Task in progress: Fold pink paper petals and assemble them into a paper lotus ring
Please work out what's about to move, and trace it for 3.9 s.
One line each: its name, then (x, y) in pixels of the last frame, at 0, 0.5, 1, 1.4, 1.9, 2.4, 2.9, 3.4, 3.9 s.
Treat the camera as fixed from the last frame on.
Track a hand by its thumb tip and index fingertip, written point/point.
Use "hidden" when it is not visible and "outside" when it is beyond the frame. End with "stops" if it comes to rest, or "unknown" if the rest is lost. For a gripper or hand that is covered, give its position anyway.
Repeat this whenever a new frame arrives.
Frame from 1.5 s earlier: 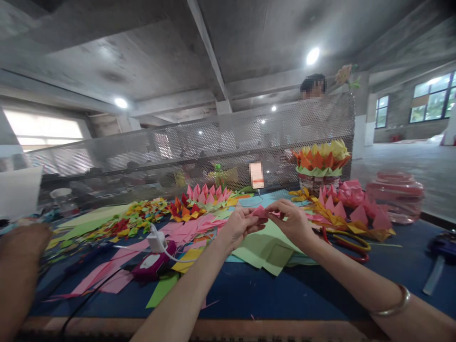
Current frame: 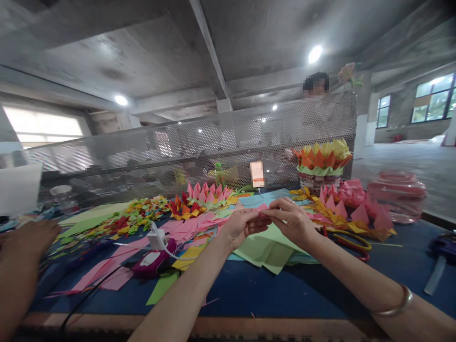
left hand: (261, 212)/(265, 215) (262, 211)/(263, 213) (265, 212)/(262, 215) (266, 212)/(264, 216) (265, 212)/(263, 217) (267, 213)/(264, 220) (269, 223)/(265, 218) (268, 217)/(266, 218) (266, 216)/(262, 222)
right hand: (271, 215)/(260, 213) (272, 216)/(260, 214) (265, 213)/(266, 214) (267, 211)/(269, 217) (265, 214)/(267, 219) (265, 215)/(268, 222) stops

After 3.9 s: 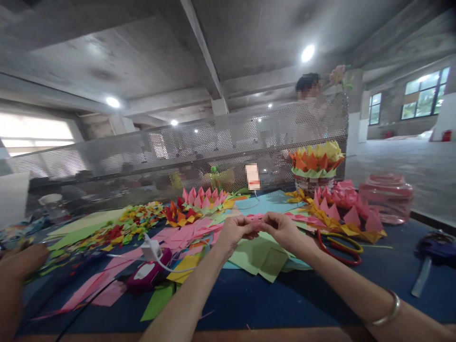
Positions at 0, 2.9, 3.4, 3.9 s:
folded pink paper petal: (256, 223) (323, 224) (332, 226) (334, 230)
blue hot glue gun: (438, 249) (418, 252) (420, 255) (422, 258)
left hand: (261, 223)/(257, 229) (319, 232)/(321, 224) (337, 220)/(324, 234) (335, 230)/(330, 235)
right hand: (259, 225)/(265, 230) (423, 268)/(418, 280) (426, 270)/(404, 267) (423, 272)/(405, 270)

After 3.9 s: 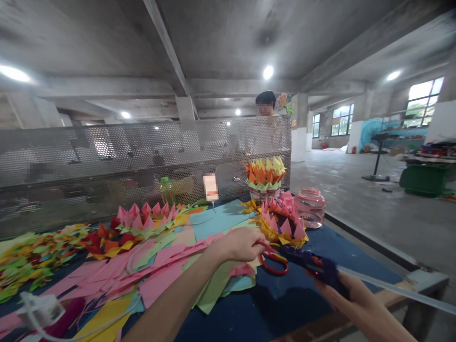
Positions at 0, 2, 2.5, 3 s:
folded pink paper petal: (267, 248) (267, 249) (264, 245) (261, 241)
blue hot glue gun: (321, 267) (315, 275) (337, 262) (347, 256)
left hand: (267, 249)/(264, 253) (267, 248)/(261, 254) (262, 246)/(257, 251) (256, 241)/(249, 247)
right hand: (318, 282)/(311, 278) (320, 297)/(315, 272) (347, 280)/(340, 262) (354, 265)/(353, 250)

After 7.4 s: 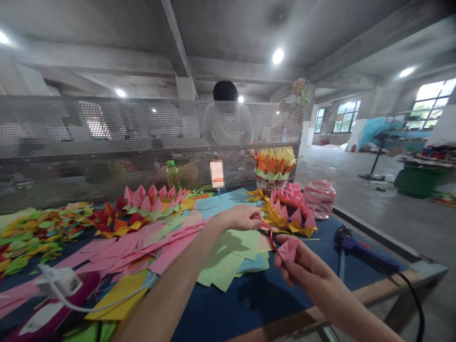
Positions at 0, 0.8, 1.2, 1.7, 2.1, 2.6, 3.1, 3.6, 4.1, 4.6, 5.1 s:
folded pink paper petal: (288, 250) (285, 233) (288, 230) (294, 226) (290, 227) (290, 232) (286, 235) (286, 232) (283, 232) (276, 232) (276, 232)
left hand: (262, 224)/(258, 227) (262, 222)/(258, 226) (263, 228)/(258, 236) (264, 230)/(259, 235) (264, 230)/(260, 236) (264, 230)/(259, 236) (263, 230)/(259, 237) (264, 230)/(258, 238) (266, 228)/(259, 236) (267, 229)/(262, 236) (272, 237)/(265, 237)
right hand: (290, 259)/(279, 243) (284, 237)/(280, 223) (289, 236)/(287, 213) (293, 229)/(286, 230) (288, 232)/(287, 233) (288, 234)/(291, 233) (294, 239)/(286, 235) (287, 235)/(290, 227) (287, 234)/(285, 227) (286, 234)/(279, 231) (285, 235)/(279, 230)

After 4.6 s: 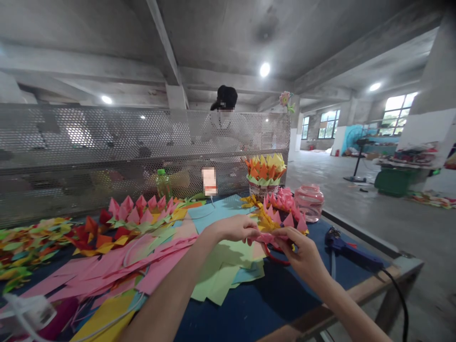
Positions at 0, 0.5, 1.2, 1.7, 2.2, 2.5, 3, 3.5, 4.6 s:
folded pink paper petal: (269, 237) (270, 238) (279, 233) (277, 236) (280, 231) (280, 227) (279, 228) (276, 232) (273, 237)
left hand: (261, 235)/(256, 243) (266, 243)/(260, 244) stops
right hand: (279, 240)/(273, 237) (279, 240)/(273, 236) (287, 236)/(283, 228) (283, 237)/(281, 228) (283, 236)/(281, 228) (282, 234)/(285, 235) (280, 233)/(278, 235) stops

